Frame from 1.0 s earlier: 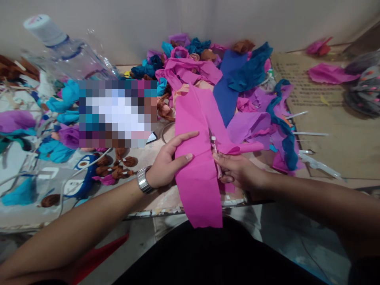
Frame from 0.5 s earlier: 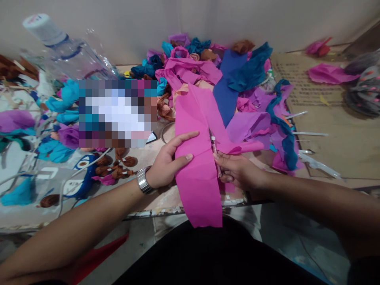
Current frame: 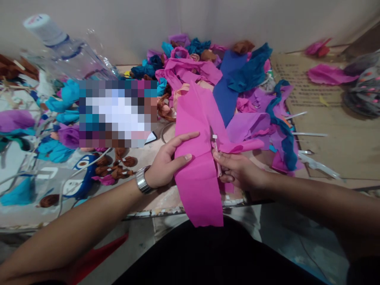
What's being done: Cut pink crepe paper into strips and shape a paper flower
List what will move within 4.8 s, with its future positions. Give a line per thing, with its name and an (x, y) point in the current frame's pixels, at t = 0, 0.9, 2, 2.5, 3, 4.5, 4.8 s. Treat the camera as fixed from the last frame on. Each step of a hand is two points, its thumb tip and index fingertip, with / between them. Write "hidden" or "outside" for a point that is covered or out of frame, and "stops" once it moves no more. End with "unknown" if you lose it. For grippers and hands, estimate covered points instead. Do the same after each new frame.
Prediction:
pink crepe paper sheet: (198, 158) (198, 156) (198, 156) (197, 154) (195, 150) (194, 147) (194, 147)
left hand: (195, 156)/(198, 134) (197, 165)/(202, 136) (197, 164)/(200, 135) (190, 148)/(192, 125) (194, 149)/(187, 121) (196, 154)/(186, 121) (196, 153)/(185, 121)
right hand: (210, 152)/(215, 166) (211, 151)/(212, 157) (211, 152)/(208, 156) (210, 153)/(207, 156) (209, 154)/(207, 158) (209, 152)/(211, 161) (209, 154)/(209, 161)

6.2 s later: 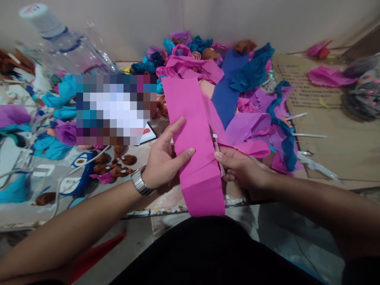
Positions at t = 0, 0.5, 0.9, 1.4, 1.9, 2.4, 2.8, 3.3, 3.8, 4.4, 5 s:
left hand: (196, 152)/(186, 119) (196, 153)/(187, 119) (198, 157)/(191, 122) (198, 158)/(189, 122) (199, 158)/(188, 121) (199, 158)/(191, 123) (199, 159)/(191, 123) (199, 159)/(191, 123) (196, 157)/(190, 122) (195, 157)/(190, 122) (195, 161)/(193, 124)
right hand: (210, 154)/(210, 161) (212, 152)/(215, 162) (213, 151)/(218, 164) (211, 151)/(210, 161) (210, 153)/(216, 163) (212, 153)/(216, 166) (211, 153)/(215, 165) (211, 153)/(213, 162) (210, 155)/(213, 164) (209, 159)/(212, 164) (210, 159)/(215, 165)

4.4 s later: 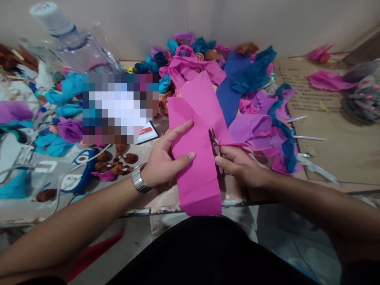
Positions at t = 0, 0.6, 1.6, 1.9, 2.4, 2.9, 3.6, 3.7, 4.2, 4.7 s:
pink crepe paper sheet: (195, 148) (196, 148) (194, 148) (193, 148) (191, 150) (190, 153) (189, 159) stops
small scissors: (216, 148) (215, 148) (214, 149) (215, 148) (213, 154) (210, 162) (210, 174) (210, 176) (212, 175) (213, 170)
left hand: (197, 156)/(193, 122) (197, 161)/(196, 124) (195, 157)/(194, 121) (193, 151)/(189, 119) (191, 145)/(167, 102) (188, 142)/(180, 114) (177, 154)/(189, 137) (176, 161)/(190, 137) (185, 149)/(184, 144) (187, 144)/(186, 141)
right hand: (211, 159)/(214, 164) (212, 159)/(216, 165) (212, 159)/(214, 165) (212, 158)/(215, 164) (213, 166)/(217, 172) (216, 177)/(220, 183) (215, 188)/(217, 192) (216, 189)/(218, 195) (214, 188)/(216, 189) (210, 186)/(211, 183)

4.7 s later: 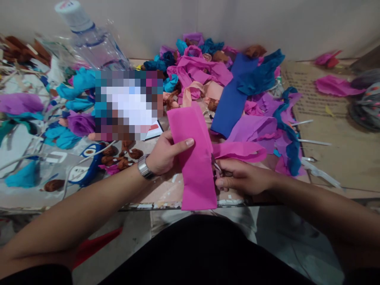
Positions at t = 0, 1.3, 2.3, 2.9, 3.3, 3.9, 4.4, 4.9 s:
small scissors: (217, 169) (216, 164) (216, 160) (216, 160) (217, 161) (216, 159) (217, 159) (218, 157)
right hand: (215, 184)/(215, 182) (213, 179)/(219, 183) (211, 174)/(217, 182) (212, 175)/(218, 183) (212, 176)/(218, 185) (212, 173)/(216, 182) stops

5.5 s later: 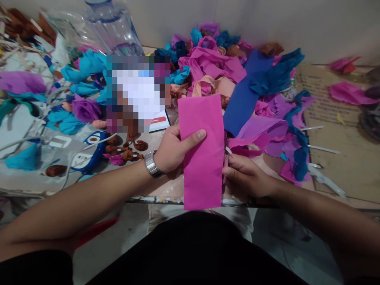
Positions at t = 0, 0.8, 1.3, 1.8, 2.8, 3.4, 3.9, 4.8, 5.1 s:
pink crepe paper sheet: (203, 152) (205, 154) (205, 155) (204, 157) (203, 157) (202, 157) (204, 157) (202, 162) (203, 162)
small scissors: (228, 154) (230, 154) (229, 155) (231, 157) (229, 148) (228, 145) stops
left hand: (205, 132)/(203, 133) (207, 137)/(205, 136) (208, 138)/(206, 136) (207, 139)/(203, 138) (209, 134)/(202, 137) (207, 135)/(202, 137) (212, 134)/(195, 100) (209, 130)/(192, 115) (206, 130)/(193, 114)
right hand: (221, 169)/(219, 175) (224, 168)/(222, 173) (223, 168)/(221, 173) (224, 172)/(224, 176) (227, 155)/(228, 166) (228, 156)/(229, 164) (229, 155)/(228, 162) (228, 156)/(220, 158) (228, 154)/(220, 156)

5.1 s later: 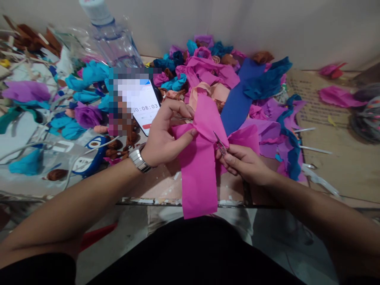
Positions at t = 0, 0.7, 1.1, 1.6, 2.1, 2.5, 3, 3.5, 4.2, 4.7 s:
pink crepe paper sheet: (198, 164) (199, 168) (199, 170) (196, 173) (192, 177) (192, 178) (191, 178) (191, 179) (191, 179) (191, 182)
small scissors: (221, 146) (219, 149) (217, 152) (215, 159) (212, 162) stops
left hand: (201, 134)/(188, 119) (192, 137)/(193, 134) (192, 142)/(201, 144) (188, 143)/(212, 125) (191, 147)/(211, 124) (188, 147)/(211, 124) (190, 147)/(211, 125) (189, 147)/(210, 124) (189, 147)/(211, 124) (190, 150)/(213, 127)
right hand: (223, 156)/(216, 158) (221, 159)/(216, 162) (220, 160)/(216, 163) (218, 167)/(212, 168) (214, 173)/(218, 178) (210, 170)/(216, 179) (210, 168)/(215, 179) (209, 168)/(216, 179) (209, 168)/(217, 180) (208, 167)/(214, 176)

